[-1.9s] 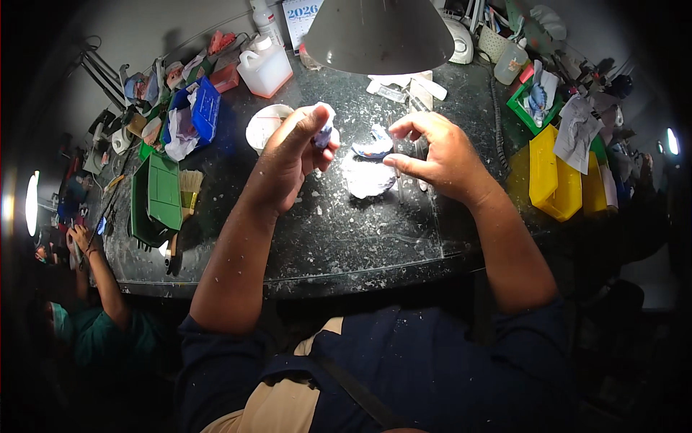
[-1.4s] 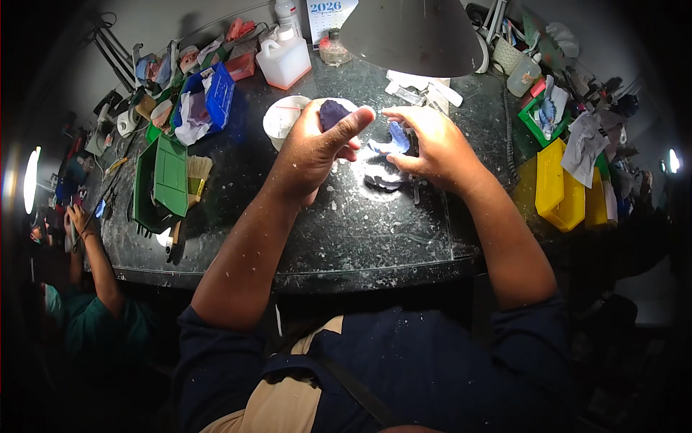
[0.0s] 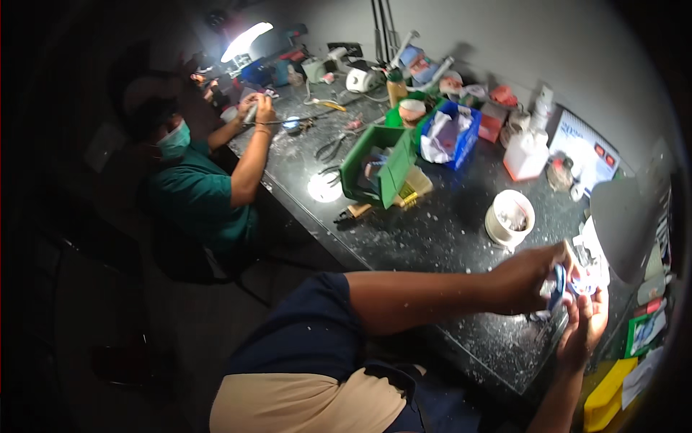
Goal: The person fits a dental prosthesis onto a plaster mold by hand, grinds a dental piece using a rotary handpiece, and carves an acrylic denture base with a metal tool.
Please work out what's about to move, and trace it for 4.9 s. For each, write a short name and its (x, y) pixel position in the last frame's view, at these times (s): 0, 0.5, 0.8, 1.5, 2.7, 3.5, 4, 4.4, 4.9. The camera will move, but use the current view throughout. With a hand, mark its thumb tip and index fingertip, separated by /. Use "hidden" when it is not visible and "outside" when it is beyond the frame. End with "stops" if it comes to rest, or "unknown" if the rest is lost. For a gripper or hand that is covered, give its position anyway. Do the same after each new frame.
blue horseshoe-shaped lower dental cast: (556, 286) (553, 290) (551, 288) (554, 265) (563, 272) stops
blue upper dental cast: (584, 281) (582, 283) (579, 283) (588, 274) (572, 278) stops
left hand: (561, 301)/(566, 266) (554, 295)/(558, 266) (556, 297)/(556, 266) (558, 252)/(564, 253) (559, 281)/(568, 247) (560, 280)/(569, 245) (563, 274)/(566, 244) (561, 269)/(561, 247) (564, 264)/(562, 248)
right hand: (585, 295)/(591, 275) (581, 291)/(587, 271) (580, 291)/(586, 272) (602, 289)/(602, 267) (569, 292)/(582, 265) (571, 290)/(582, 261) (570, 291)/(578, 265) (570, 288)/(579, 265) (561, 296)/(577, 265)

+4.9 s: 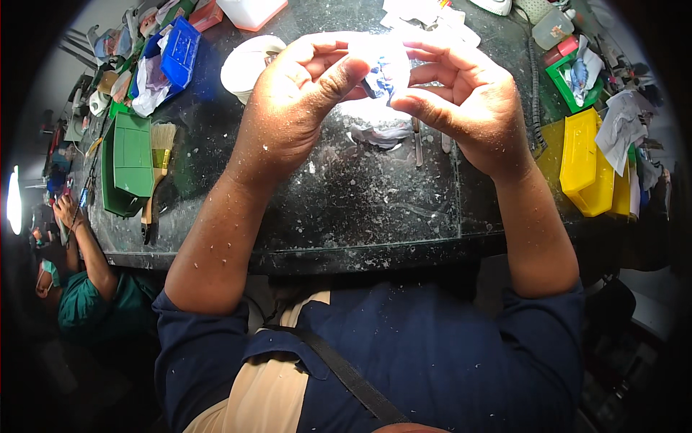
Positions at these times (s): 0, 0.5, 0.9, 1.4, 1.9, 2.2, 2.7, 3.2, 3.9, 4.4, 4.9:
blue horseshoe-shaped lower dental cast: (372, 71) (373, 71) (372, 72) (367, 69) (363, 64) (379, 59) (397, 89) (397, 88) (380, 95) (386, 97) (394, 73)
blue upper dental cast: (396, 69) (396, 71) (396, 70) (396, 63) (387, 59) (392, 65) (397, 61) (396, 58) (383, 63) (391, 63) (400, 49)
tiny dental prosthesis piece: hidden hidden hidden hidden hidden hidden hidden hidden (366, 91) (382, 94) (379, 67)
left hand: (360, 59)/(355, 44) (361, 63)/(355, 45) (363, 63)/(356, 48) (362, 68)/(358, 45) (374, 83)/(352, 41) (377, 95)/(349, 44) (370, 110)/(355, 55) (370, 112)/(353, 53) (385, 120)/(353, 24) (383, 117)/(374, 48) (370, 77)/(373, 64)
right hand: (401, 102)/(400, 46) (402, 100)/(400, 49) (400, 97)/(399, 54) (392, 107)/(407, 36) (389, 106)/(401, 39) (397, 106)/(415, 36) (403, 104)/(412, 51) (402, 107)/(411, 48) (404, 106)/(415, 51) (405, 108)/(415, 52) (405, 96)/(428, 47)

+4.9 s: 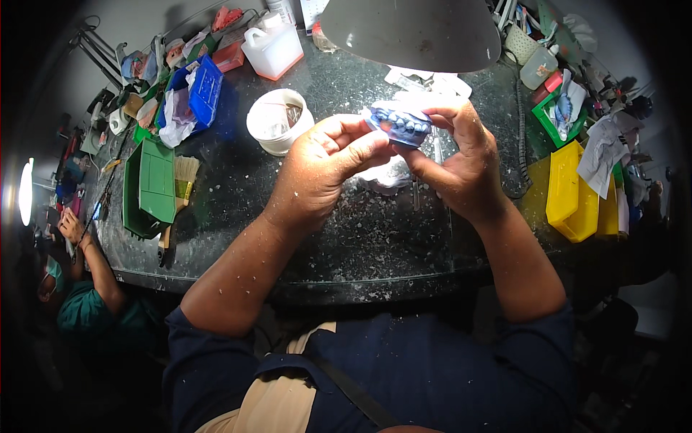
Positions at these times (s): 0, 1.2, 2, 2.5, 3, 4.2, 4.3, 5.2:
blue horseshoe-shaped lower dental cast: (397, 131) (391, 130) (384, 120) (392, 123) (360, 110) hidden hidden (343, 179)
blue upper dental cast: (401, 114) (402, 114) (437, 91) (408, 126) (383, 157) stops
gray rotary handpiece: hidden hidden hidden (457, 123) (457, 126) (388, 135) (372, 121) (400, 133)
small metal bur: hidden hidden hidden hidden (430, 86) (328, 101) (297, 96) (334, 65)
tiny dental prosthesis piece: (384, 126) (385, 125) (368, 116) (371, 120) hidden hidden hidden hidden
left hand: (376, 135)/(379, 121) (378, 135)/(383, 123) (357, 115)/(370, 105) (356, 119)/(371, 103) (346, 113)/(345, 99) (404, 147)/(405, 141) (388, 129)/(392, 129) (329, 85)/(348, 78)
right hand: (405, 150)/(424, 108) (422, 128)/(412, 108) (442, 100)/(442, 81) (391, 159)/(399, 132) (454, 127)/(469, 118) (397, 152)/(393, 114) (396, 147)/(405, 114) (417, 122)/(407, 164)

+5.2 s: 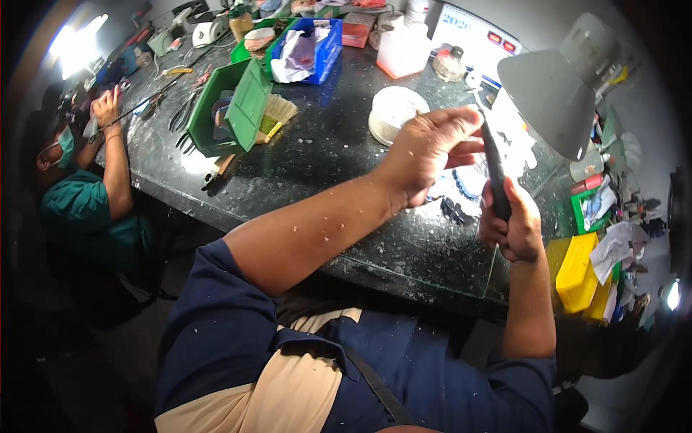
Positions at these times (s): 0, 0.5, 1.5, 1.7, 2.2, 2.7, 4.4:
blue horseshoe-shaped lower dental cast: (440, 191) (440, 191) (440, 191) (440, 191) (440, 191) (440, 191) (450, 176)
gray rotary handpiece: (495, 173) (492, 161) (496, 156) (482, 163) (480, 163) (491, 155) (537, 211)
metal grinding bur: hidden hidden hidden (448, 100) (450, 98) (468, 93) hidden
left hand: (472, 113)/(478, 114) (415, 72)/(408, 65) (438, 119)/(433, 115) (439, 79)/(440, 82) (442, 80)/(441, 81) (490, 137)/(495, 135) (437, 188)/(432, 176)
right hand: (512, 172)/(490, 198) (495, 177)/(484, 196) (497, 174)/(491, 184) (482, 183)/(486, 192) (479, 182)/(484, 194) (495, 181)/(482, 192) (511, 176)/(527, 162)

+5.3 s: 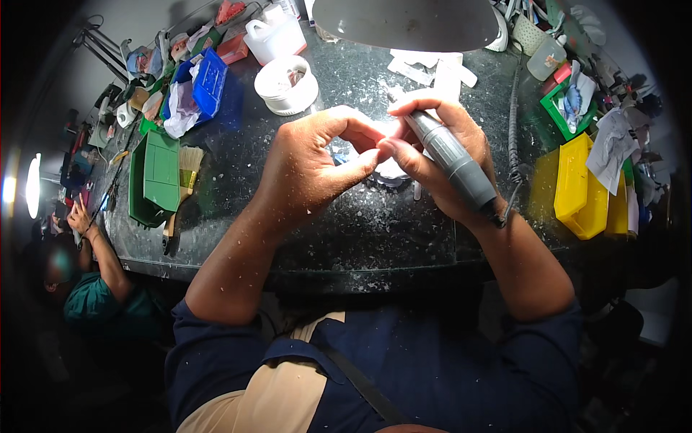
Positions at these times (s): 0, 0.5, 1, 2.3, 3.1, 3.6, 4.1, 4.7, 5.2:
gray rotary handpiece: (451, 158) (469, 152) (508, 160) (492, 172) (494, 171) (493, 170) (494, 169) (493, 177) (491, 178)
metal grinding bur: (385, 88) (387, 77) (408, 104) (387, 129) (388, 129) (387, 126) (387, 126) (390, 130) (387, 132)
left hand: (381, 157)/(378, 139) (385, 148)/(386, 129) (380, 147)/(373, 120) (379, 140)/(378, 122) unknown
right hand: (386, 143)/(392, 110) (405, 129)/(405, 100) (445, 128)/(451, 111) (429, 152)/(442, 127) (432, 151)/(441, 127) (430, 148)/(443, 125) (432, 152)/(443, 127) stops

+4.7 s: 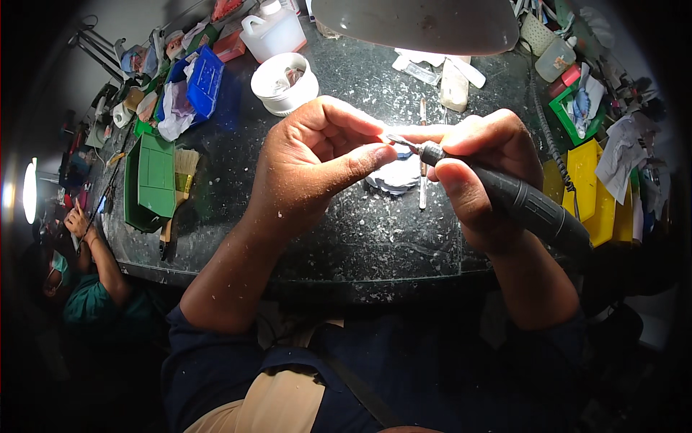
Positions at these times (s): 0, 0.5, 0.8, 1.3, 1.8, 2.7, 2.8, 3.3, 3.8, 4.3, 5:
gray rotary handpiece: (508, 195) (506, 195) (504, 195) (505, 189) (505, 189) (505, 197) (504, 198) (507, 196) (507, 194) (509, 193) (506, 79)
metal grinding bur: (397, 140) (394, 141) (392, 142) (394, 137) (393, 136) (393, 145) (390, 146) (392, 145) (394, 144) (395, 143) (496, 147)
right hand: (443, 168)/(457, 137) (439, 166)/(453, 141) (438, 166)/(453, 141) (438, 166)/(454, 140) (437, 166)/(453, 139) (437, 173)/(452, 146) (435, 172)/(451, 146) (436, 169)/(450, 144) (438, 170)/(453, 143) (438, 172)/(454, 147) (492, 78)/(489, 69)

